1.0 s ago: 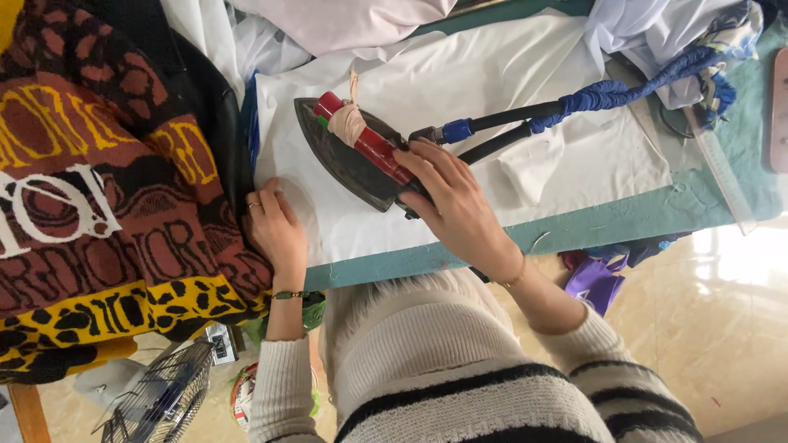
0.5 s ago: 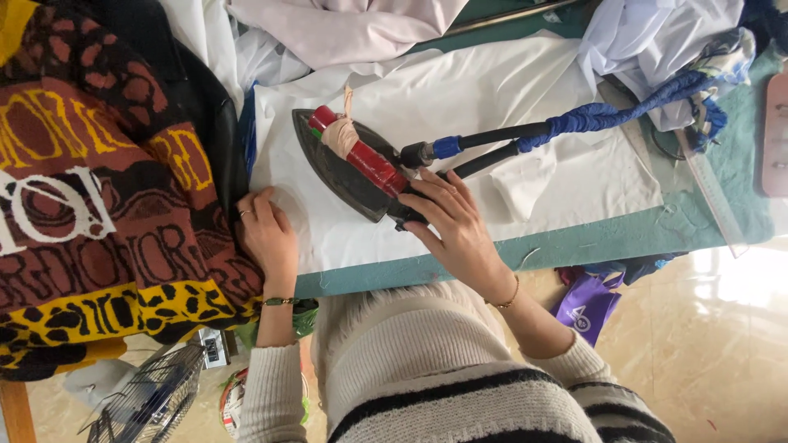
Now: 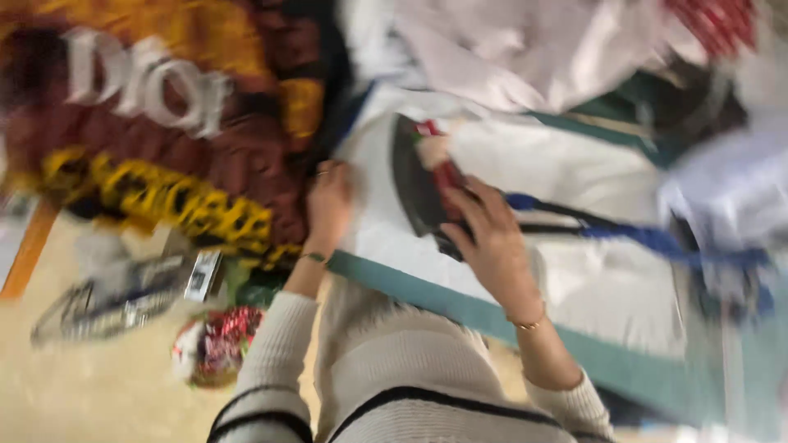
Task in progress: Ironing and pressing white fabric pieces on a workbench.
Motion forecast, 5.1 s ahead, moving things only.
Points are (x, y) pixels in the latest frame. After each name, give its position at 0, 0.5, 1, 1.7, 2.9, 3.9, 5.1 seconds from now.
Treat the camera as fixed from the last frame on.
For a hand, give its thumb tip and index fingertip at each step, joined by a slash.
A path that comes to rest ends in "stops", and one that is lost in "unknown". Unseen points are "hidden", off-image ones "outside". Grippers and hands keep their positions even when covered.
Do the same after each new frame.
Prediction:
steam iron with red handle: (431, 182) (425, 204) (422, 198) (420, 197) (436, 180) (428, 178) (426, 185)
left hand: (344, 184)/(345, 170) (356, 197)/(349, 183) (352, 199)/(345, 188) (363, 206)/(356, 195) (375, 221)/(373, 212) (380, 242)/(383, 205) (373, 273)/(382, 235)
right hand: (440, 222)/(448, 189) (414, 197)/(426, 148) (425, 187)/(426, 142) (419, 181)/(429, 143) (446, 169)/(461, 130) (408, 148)/(440, 132) (406, 159)/(438, 131)

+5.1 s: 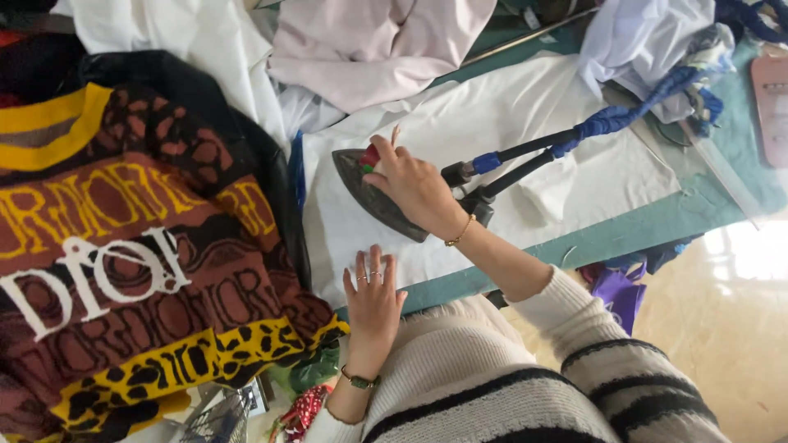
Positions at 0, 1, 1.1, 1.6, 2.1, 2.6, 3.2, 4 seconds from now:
steam iron with red handle: (396, 192) (403, 195) (399, 193) (408, 191) (408, 191) (408, 191) (403, 196) (410, 202)
left hand: (402, 293)/(388, 258) (406, 291)/(392, 257) (410, 293)/(398, 259) (412, 305)/(403, 270) (412, 307)/(408, 270) (410, 309)/(402, 272) (414, 312)/(404, 277) (455, 360)/(448, 343)
right hand: (366, 184)/(376, 142) (377, 186)/(385, 149) (374, 183)/(381, 146) (369, 271)/(359, 233) (431, 303)/(424, 285) (440, 272)/(435, 256) (388, 191)/(388, 147) (397, 174)/(378, 159)

